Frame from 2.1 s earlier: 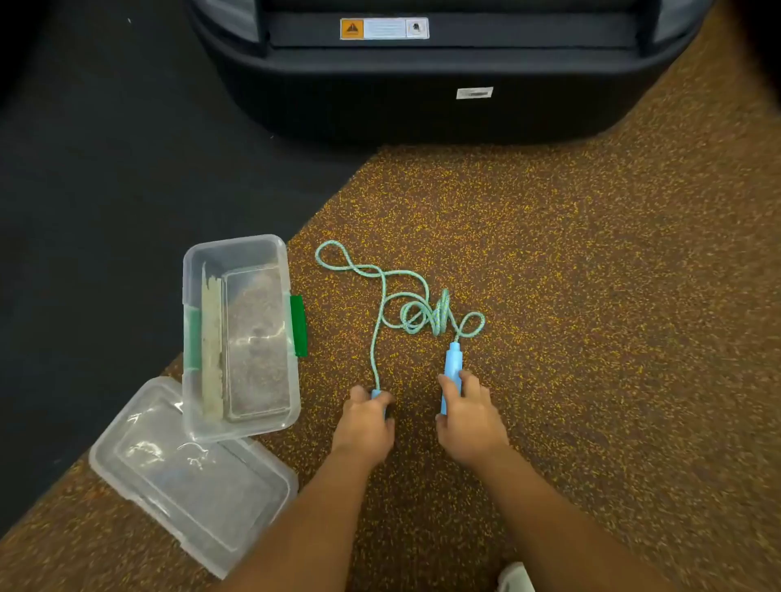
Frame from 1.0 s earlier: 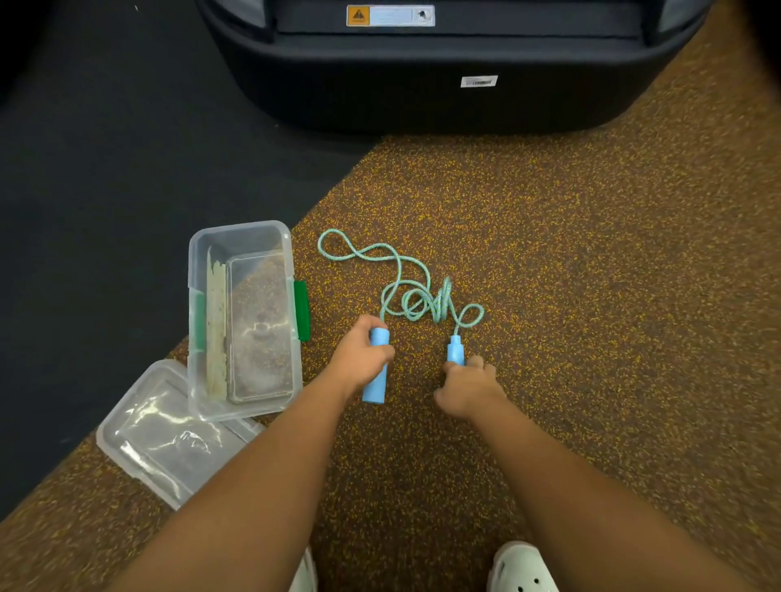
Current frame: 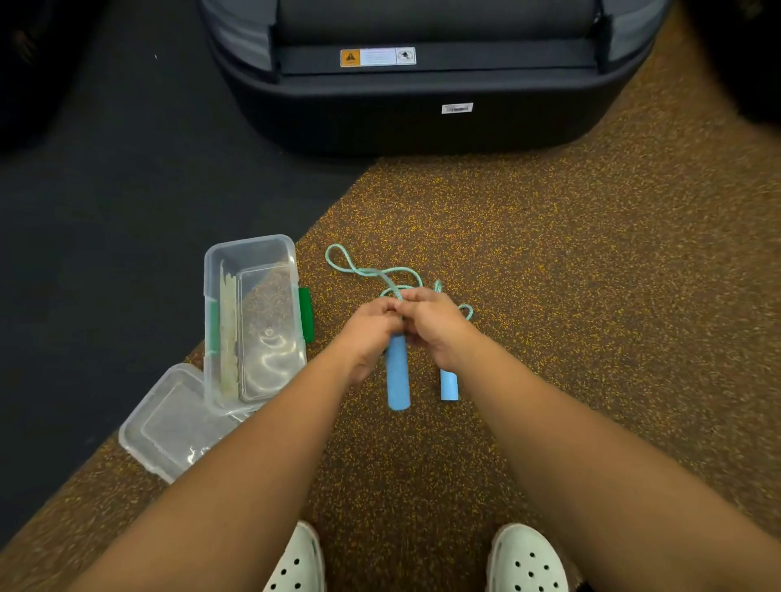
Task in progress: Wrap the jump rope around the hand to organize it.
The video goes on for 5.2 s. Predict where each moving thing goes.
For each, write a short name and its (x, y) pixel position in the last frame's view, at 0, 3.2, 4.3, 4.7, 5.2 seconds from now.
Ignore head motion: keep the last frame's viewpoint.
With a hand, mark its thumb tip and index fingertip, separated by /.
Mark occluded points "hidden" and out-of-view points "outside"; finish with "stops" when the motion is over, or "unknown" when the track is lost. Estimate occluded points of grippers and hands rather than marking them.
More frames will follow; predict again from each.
green jump rope with blue handles: (400, 308) (410, 313) (398, 290) (401, 296) (408, 292)
left hand: (407, 326)/(417, 313) (417, 268)/(440, 259) (388, 201)/(433, 200) (367, 196)/(427, 222) (398, 214)/(453, 264)
right hand: (394, 304)/(390, 297) (405, 261)/(405, 266) (401, 289)/(397, 300) (413, 306)/(420, 317) (413, 238)/(419, 247)

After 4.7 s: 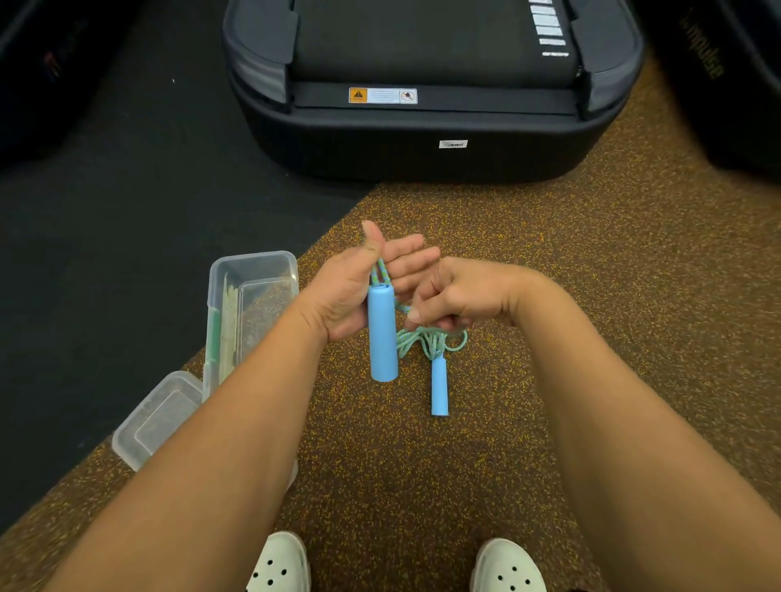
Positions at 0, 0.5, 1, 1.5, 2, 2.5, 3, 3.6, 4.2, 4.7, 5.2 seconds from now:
green jump rope with blue handles: (398, 312) (404, 309) (403, 311) (393, 295) (402, 292) (420, 302) (413, 289) (410, 293) (415, 298) (402, 267) (409, 288)
left hand: (372, 221)/(424, 246) (398, 239)/(445, 284) (410, 241)/(458, 304) (376, 211)/(427, 235) (404, 229)/(435, 249) (429, 237)/(464, 278) (405, 206)/(464, 242) (405, 228)/(444, 257) (418, 225)/(466, 274) (374, 189)/(431, 214) (413, 226)/(443, 265)
right hand: (409, 321)/(415, 331) (411, 260)/(416, 268) (413, 260)/(401, 266) (402, 300)/(401, 319) (417, 284)/(411, 297) (429, 228)/(430, 239) (440, 275)/(419, 283) (428, 299)/(432, 316) (434, 224)/(439, 240) (420, 297)/(419, 318) (439, 274)/(441, 289)

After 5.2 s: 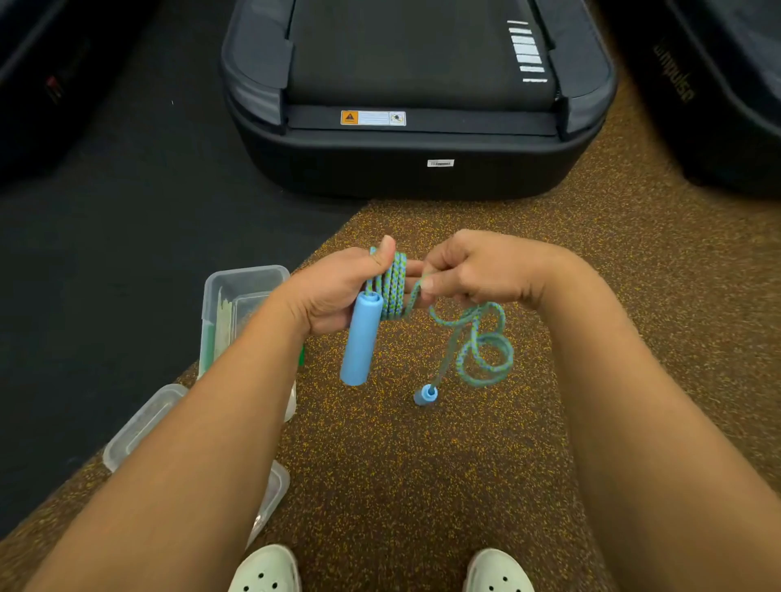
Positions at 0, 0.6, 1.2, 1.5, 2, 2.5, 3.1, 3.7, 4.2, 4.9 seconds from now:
green jump rope with blue handles: (394, 300) (395, 302) (387, 268) (387, 266) (390, 277) (397, 288) (381, 264) (395, 286) (396, 301) (388, 293)
left hand: (397, 242)/(426, 278) (396, 234)/(444, 282) (361, 203)/(411, 224) (361, 203)/(406, 223) (379, 225)/(415, 245) (407, 242)/(425, 276) (358, 196)/(407, 218) (412, 247)/(414, 283) (410, 256)/(431, 296) (386, 226)/(436, 271)
right hand: (422, 287)/(425, 301) (421, 256)/(415, 266) (419, 335)/(401, 333) (429, 347)/(407, 344) (426, 318)/(407, 328) (419, 293)/(409, 288) (390, 323)/(394, 324) (416, 278)/(409, 280) (422, 257)/(406, 258) (442, 285)/(434, 278)

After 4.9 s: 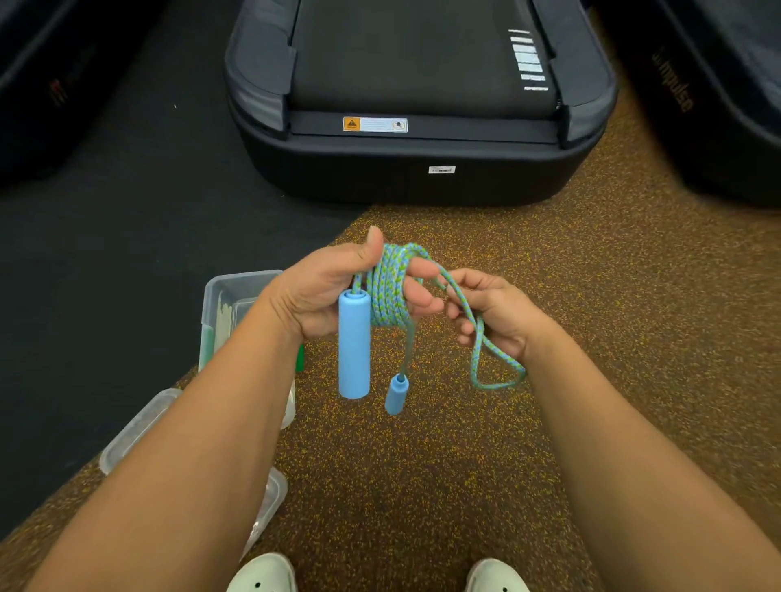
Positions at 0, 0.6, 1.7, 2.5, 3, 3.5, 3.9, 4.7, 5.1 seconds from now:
green jump rope with blue handles: (389, 300) (386, 298) (382, 283) (407, 310) (383, 277) (390, 291) (392, 299) (388, 280) (388, 279)
left hand: (389, 234)/(438, 279) (391, 232)/(437, 275) (380, 215)/(437, 251) (423, 257)/(459, 299) (372, 220)/(411, 239) (399, 251)/(418, 278) (407, 260)/(423, 288) (381, 224)/(424, 249) (387, 230)/(420, 252)
right hand: (443, 293)/(435, 286) (418, 291)/(405, 277) (419, 338)/(403, 276) (420, 261)/(410, 267) (390, 310)/(392, 325) (412, 283)/(407, 294) (415, 247)/(412, 253) (377, 322)/(385, 337) (396, 321)/(405, 333)

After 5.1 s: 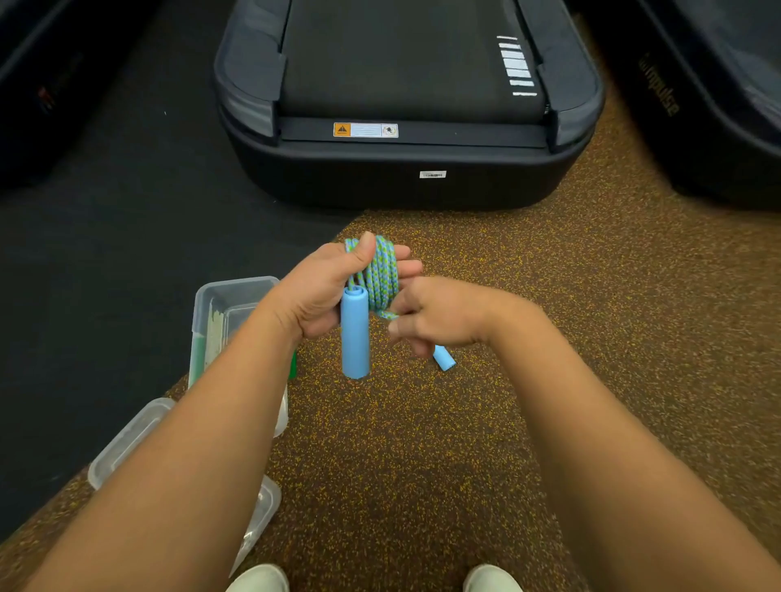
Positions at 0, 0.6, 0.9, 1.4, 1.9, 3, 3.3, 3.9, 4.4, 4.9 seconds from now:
green jump rope with blue handles: (378, 286) (383, 300) (390, 313) (397, 305) (382, 284) (399, 306) (402, 312) (396, 303) (387, 295) (390, 305)
left hand: (376, 237)/(410, 258) (393, 259)/(411, 290) (403, 273)/(420, 299) (410, 255)/(442, 289) (374, 231)/(412, 250) (412, 264)/(435, 292) (419, 271)/(448, 303) (372, 221)/(442, 286) (358, 221)/(425, 270) (390, 234)/(430, 288)
right hand: (386, 328)/(396, 339) (403, 292)/(409, 303) (400, 269)/(412, 270) (418, 279)/(411, 292) (376, 328)/(381, 349) (403, 244)/(404, 256) (413, 256)/(407, 270) (393, 319)/(384, 322) (388, 353)/(381, 371) (399, 298)/(410, 307)

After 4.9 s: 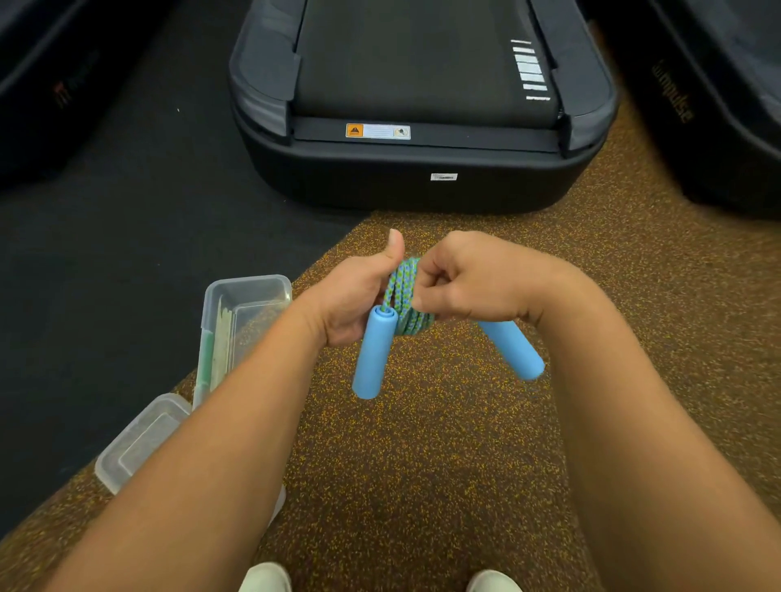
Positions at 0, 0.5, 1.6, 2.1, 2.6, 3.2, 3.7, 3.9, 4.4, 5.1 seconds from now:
green jump rope with blue handles: (404, 306) (411, 312) (415, 311) (409, 306) (402, 292) (392, 286) (398, 280) (398, 279) (408, 265) (411, 263)
left hand: (405, 235)/(444, 291) (412, 236)/(460, 286) (428, 257)/(467, 305) (427, 271)/(457, 298) (421, 260)/(442, 284) (416, 253)/(429, 275) (426, 271)/(433, 265) (428, 268)/(434, 257) (417, 247)/(422, 233) (425, 242)/(420, 228)
right hand: (413, 300)/(425, 309) (418, 267)/(406, 261) (438, 256)/(400, 252) (433, 257)/(396, 247) (421, 245)/(395, 231) (416, 250)/(396, 216) (417, 240)/(403, 212) (418, 240)/(404, 211) (415, 228)/(411, 199) (414, 221)/(413, 199)

